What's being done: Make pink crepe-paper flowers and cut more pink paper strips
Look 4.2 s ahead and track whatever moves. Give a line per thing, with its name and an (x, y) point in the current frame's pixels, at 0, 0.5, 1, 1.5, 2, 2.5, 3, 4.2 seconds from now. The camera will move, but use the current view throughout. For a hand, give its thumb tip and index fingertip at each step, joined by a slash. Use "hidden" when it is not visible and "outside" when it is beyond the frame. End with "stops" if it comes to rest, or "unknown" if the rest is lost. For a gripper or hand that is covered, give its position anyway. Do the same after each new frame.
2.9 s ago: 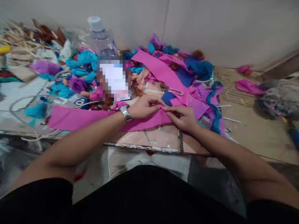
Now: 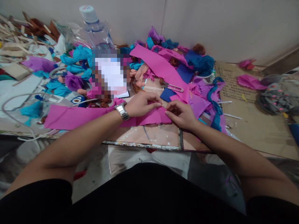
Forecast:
left hand: (162, 105)/(162, 105) (161, 104)/(161, 105) (165, 111)/(164, 112) (163, 106)/(164, 107) (155, 96)/(160, 97) (164, 107)/(163, 108) stops
right hand: (165, 113)/(167, 111) (168, 115)/(167, 109) (164, 115)/(163, 103) (165, 114)/(162, 104) (167, 110)/(164, 103) (163, 116)/(162, 106) (166, 113)/(163, 107) (166, 110)/(165, 109)

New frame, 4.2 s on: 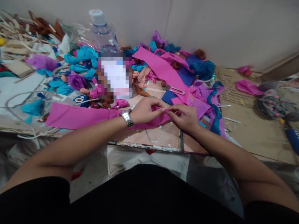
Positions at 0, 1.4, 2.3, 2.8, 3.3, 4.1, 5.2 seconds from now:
left hand: (167, 109)/(165, 111) (168, 110)/(167, 111) (167, 109)/(167, 111) (167, 109)/(167, 111) (167, 109)/(166, 111) (169, 112)/(165, 114) (164, 103)/(161, 110)

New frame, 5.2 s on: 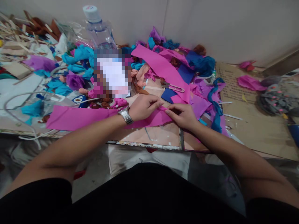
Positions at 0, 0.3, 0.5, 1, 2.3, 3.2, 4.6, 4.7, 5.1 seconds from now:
left hand: (164, 102)/(160, 108) (164, 104)/(162, 108) (164, 101)/(162, 108) (159, 95)/(160, 100) (159, 102)/(159, 103) (165, 108)/(165, 107) (164, 101)/(161, 103) (166, 109)/(165, 107) (164, 106)/(162, 108)

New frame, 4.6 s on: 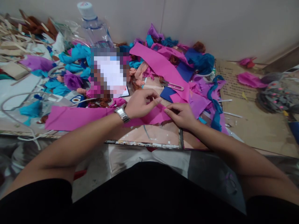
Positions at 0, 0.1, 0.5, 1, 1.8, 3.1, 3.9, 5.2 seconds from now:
left hand: (162, 100)/(160, 102) (165, 108)/(163, 106) (162, 105)/(161, 107) (163, 105)/(161, 107) (164, 106)/(163, 108) (164, 104)/(164, 106) (164, 104)/(164, 107) (166, 105)/(166, 107)
right hand: (164, 110)/(163, 112) (164, 111)/(163, 112) (166, 108)/(163, 110) (164, 112)/(164, 100) (166, 110)/(164, 107) (165, 107)/(164, 106) (165, 106)/(165, 106) (166, 105)/(167, 107)

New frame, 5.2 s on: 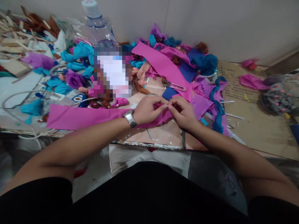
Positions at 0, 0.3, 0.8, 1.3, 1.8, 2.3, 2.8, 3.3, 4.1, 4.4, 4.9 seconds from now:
left hand: (169, 106)/(168, 107) (169, 105)/(167, 108) (169, 106)/(166, 108) (168, 106)/(167, 108) (167, 107)/(168, 108) (166, 105)/(167, 106) (167, 106)/(168, 107) (160, 109)/(167, 106) (168, 108)/(167, 106) (166, 109)/(167, 107) (164, 109)/(167, 108)

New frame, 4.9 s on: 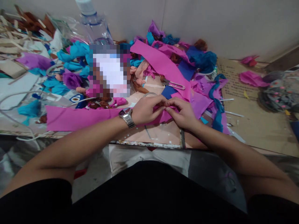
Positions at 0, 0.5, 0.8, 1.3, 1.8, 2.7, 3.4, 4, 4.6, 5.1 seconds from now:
left hand: (163, 108)/(166, 106) (164, 108)/(167, 107) (164, 108)/(167, 108) (164, 108)/(167, 106) (164, 109)/(167, 107) (163, 108)/(164, 107) (164, 107)/(163, 107) (166, 108)/(163, 109) (156, 109)/(164, 109) (158, 109)/(161, 109)

